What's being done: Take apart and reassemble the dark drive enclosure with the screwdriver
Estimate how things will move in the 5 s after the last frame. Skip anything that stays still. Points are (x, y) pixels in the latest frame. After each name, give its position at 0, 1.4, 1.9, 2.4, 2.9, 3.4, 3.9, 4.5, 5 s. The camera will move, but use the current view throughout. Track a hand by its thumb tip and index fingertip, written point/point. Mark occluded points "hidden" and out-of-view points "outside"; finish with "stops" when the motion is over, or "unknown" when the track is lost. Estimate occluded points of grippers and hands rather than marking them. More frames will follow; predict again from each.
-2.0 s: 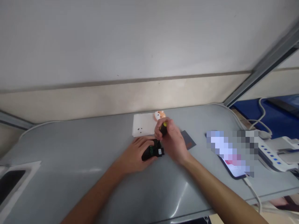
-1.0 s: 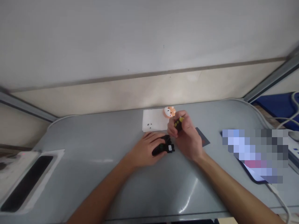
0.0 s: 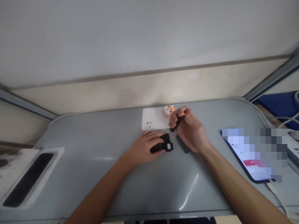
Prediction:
black and yellow screwdriver: (177, 124) (177, 122) (177, 123) (175, 125) (173, 126) (171, 122) (173, 122) stops
right hand: (186, 109)/(181, 117) (186, 104)/(179, 114) (191, 103)/(177, 116) (187, 106)/(177, 119) (183, 107)/(176, 120) (182, 106)/(173, 112) (180, 106)/(174, 115) (186, 103)/(178, 112) (187, 103)/(177, 115)

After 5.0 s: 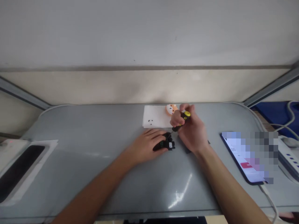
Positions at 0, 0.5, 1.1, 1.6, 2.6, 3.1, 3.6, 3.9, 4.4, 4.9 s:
right hand: (196, 102)/(184, 113) (195, 104)/(182, 114) (194, 104)/(183, 111) (192, 104)/(181, 110) (191, 106)/(182, 116) stops

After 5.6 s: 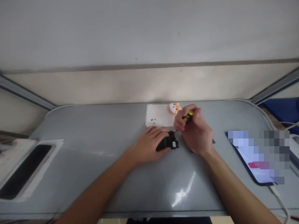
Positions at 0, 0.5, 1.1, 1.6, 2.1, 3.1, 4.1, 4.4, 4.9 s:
black and yellow screwdriver: (185, 119) (187, 118) (187, 118) (189, 118) (181, 122) (203, 111) (221, 122) (199, 122) (186, 125)
green circuit board: (171, 142) (171, 142) (171, 142) (171, 142) (171, 142) (171, 142) (168, 142) (175, 154) (177, 164)
dark gray drive enclosure lid: (213, 141) (213, 141) (213, 141) (213, 141) (213, 141) (213, 141) (213, 141) (197, 139) (185, 135)
left hand: (170, 149)/(171, 139) (169, 147)/(172, 136) (168, 144)/(172, 133) (168, 143)/(170, 136) (158, 134)/(160, 134) (160, 123)/(161, 124) (167, 146)/(173, 131) (178, 162)/(181, 143) (167, 147)/(173, 143)
right hand: (197, 107)/(186, 117) (199, 104)/(188, 115) (197, 105)/(186, 116) (199, 106)/(189, 116) (189, 110)/(181, 122) (227, 95)/(216, 105) (205, 110)/(196, 117) (191, 133)/(188, 122) (180, 132)/(179, 123)

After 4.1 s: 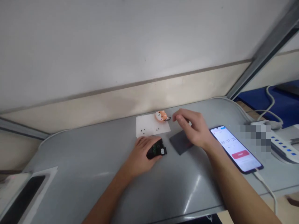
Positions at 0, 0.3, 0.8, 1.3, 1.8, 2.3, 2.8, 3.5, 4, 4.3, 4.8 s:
black and yellow screwdriver: (191, 124) (181, 126) (172, 131) stops
green circuit board: (158, 150) (163, 160) (169, 170) (169, 170) (169, 170) (170, 171) (166, 165) stops
black drive enclosure tray: (154, 151) (154, 151) (153, 146) (150, 146) stops
dark gray drive enclosure lid: (182, 142) (180, 142) (172, 140) stops
left hand: (159, 154)/(161, 139) (167, 167)/(166, 149) (156, 155)/(161, 150) (138, 143)/(144, 144) (139, 142)/(144, 143) (169, 172)/(170, 163) (152, 149)/(151, 155) (141, 142)/(132, 152) (139, 142)/(132, 151) (139, 142)/(132, 151) (138, 140)/(129, 150)
right hand: (176, 116)/(173, 123) (176, 137)/(173, 127) (169, 138)/(166, 130) (166, 136)/(165, 130) (166, 136)/(165, 129) (166, 136)/(165, 128) (166, 136)/(165, 129) (165, 136)/(166, 132) (170, 135)/(168, 131) stops

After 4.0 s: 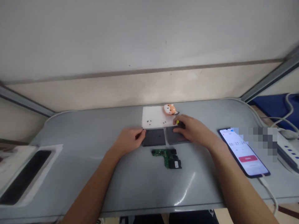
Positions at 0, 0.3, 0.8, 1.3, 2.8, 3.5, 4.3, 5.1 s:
left hand: (144, 132)/(136, 140) (145, 131)/(136, 140) (143, 130)/(134, 138) (142, 129)/(133, 139) (145, 130)/(137, 139) (150, 143)/(151, 127) (151, 145)/(152, 129) (150, 146)/(151, 131)

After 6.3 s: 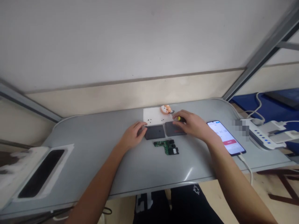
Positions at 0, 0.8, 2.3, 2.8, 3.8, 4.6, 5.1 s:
black and yellow screwdriver: (181, 119) (176, 134) (169, 132) (184, 108) (177, 111) stops
green circuit board: (169, 147) (163, 133) (159, 133) (160, 131) (160, 134) stops
left hand: (145, 129)/(147, 126) (143, 129)/(144, 129) (144, 130)/(146, 129) (162, 136)/(164, 126) (163, 137)/(164, 127) (163, 138)/(165, 128) (164, 138)/(165, 129)
right hand: (175, 123)/(173, 120) (169, 140)/(166, 133) (164, 139)/(160, 130) (198, 92)/(184, 102) (185, 100)/(180, 108) stops

